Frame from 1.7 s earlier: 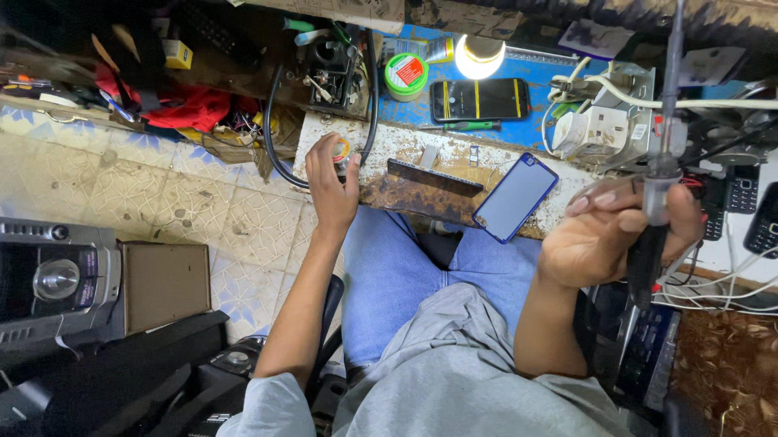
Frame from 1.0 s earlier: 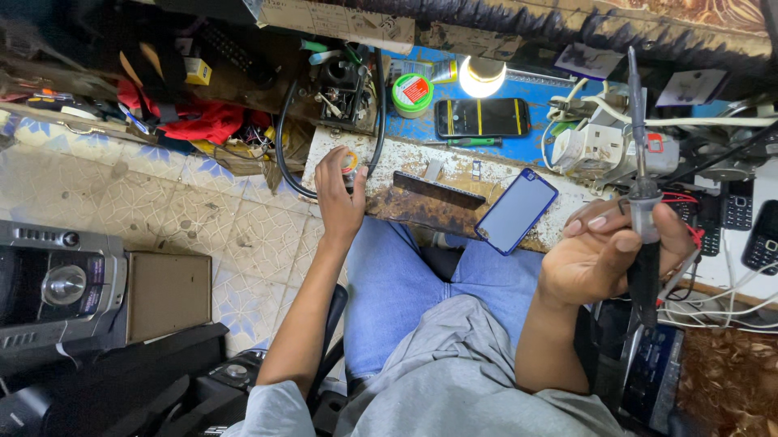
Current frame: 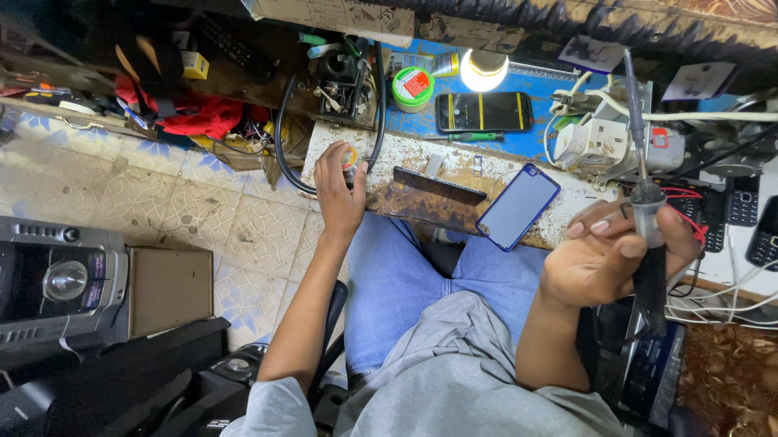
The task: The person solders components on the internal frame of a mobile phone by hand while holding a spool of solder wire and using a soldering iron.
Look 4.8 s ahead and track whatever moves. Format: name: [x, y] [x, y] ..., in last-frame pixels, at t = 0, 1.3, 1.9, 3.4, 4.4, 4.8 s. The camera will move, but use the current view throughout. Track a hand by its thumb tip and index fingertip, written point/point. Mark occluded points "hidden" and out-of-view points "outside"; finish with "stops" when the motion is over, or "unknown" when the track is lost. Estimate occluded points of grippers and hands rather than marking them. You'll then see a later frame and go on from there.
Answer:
soldering iron: [647, 197] [635, 199] [632, 199] [608, 206] [508, 215] [506, 209]
spool of solder wire: [349, 159] [349, 159] [349, 158] [349, 160] [340, 189] [354, 201]
left hand: [361, 165]/[349, 146] [361, 164]/[350, 145] [362, 164]/[350, 145] [360, 165]/[350, 145] [353, 174]/[348, 166] [378, 190]/[368, 183]
right hand: [637, 240]/[664, 213] [634, 249]/[655, 218] [632, 252]/[654, 219] [628, 260]/[636, 230] [537, 235]/[526, 218] [544, 216]/[517, 204]

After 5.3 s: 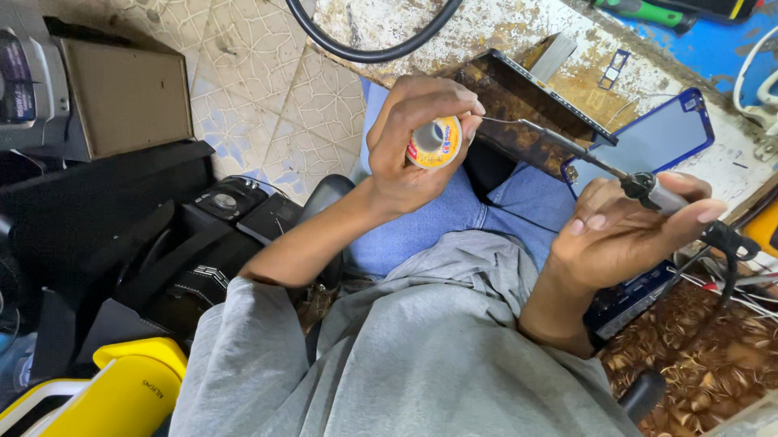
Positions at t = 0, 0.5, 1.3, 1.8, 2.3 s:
soldering iron: [641, 187] [641, 190] [756, 234] outside outside
spool of solder wire: [434, 141] [432, 140] [389, 36] [406, 12] [403, 3]
left hand: [478, 118]/[464, 102] [474, 117]/[459, 101] [403, 9]/outside outside [505, 80]/[494, 15]
right hand: [702, 221]/[655, 183] [707, 226]/[654, 185] [774, 301]/[764, 258] outside [757, 314]/[728, 252]

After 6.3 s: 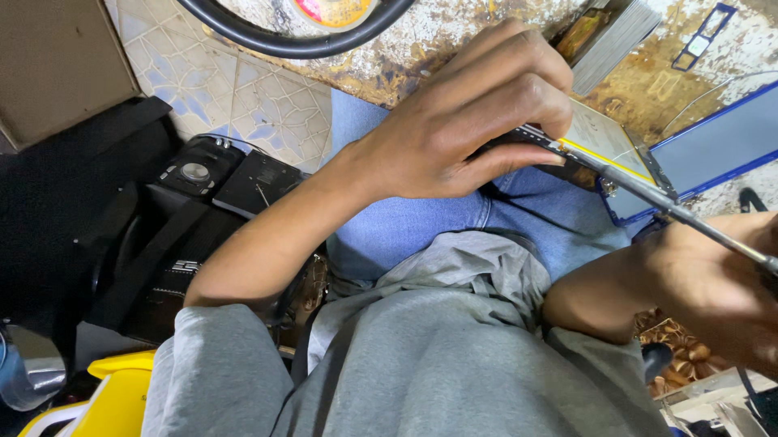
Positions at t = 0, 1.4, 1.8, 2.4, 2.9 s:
soldering iron: hidden hidden hidden [743, 108] [652, 67]
phone internal frame with battery: [590, 148] [585, 141] [585, 139] [560, 153] [553, 147]
left hand: [565, 157]/[552, 132] [564, 159]/[553, 137] [566, 157]/[554, 138] [526, 167]/[526, 143] [527, 164]/[518, 133]

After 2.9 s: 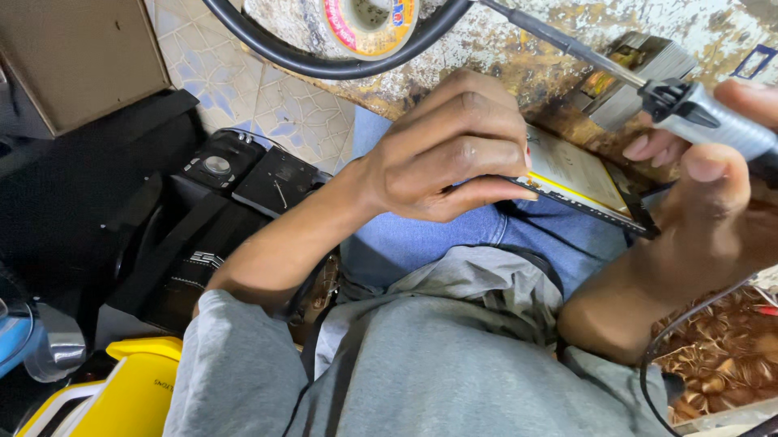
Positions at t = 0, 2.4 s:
soldering iron: [669, 101] [760, 330]
right hand: [711, 149]/[690, 156] [709, 233]/[706, 264]

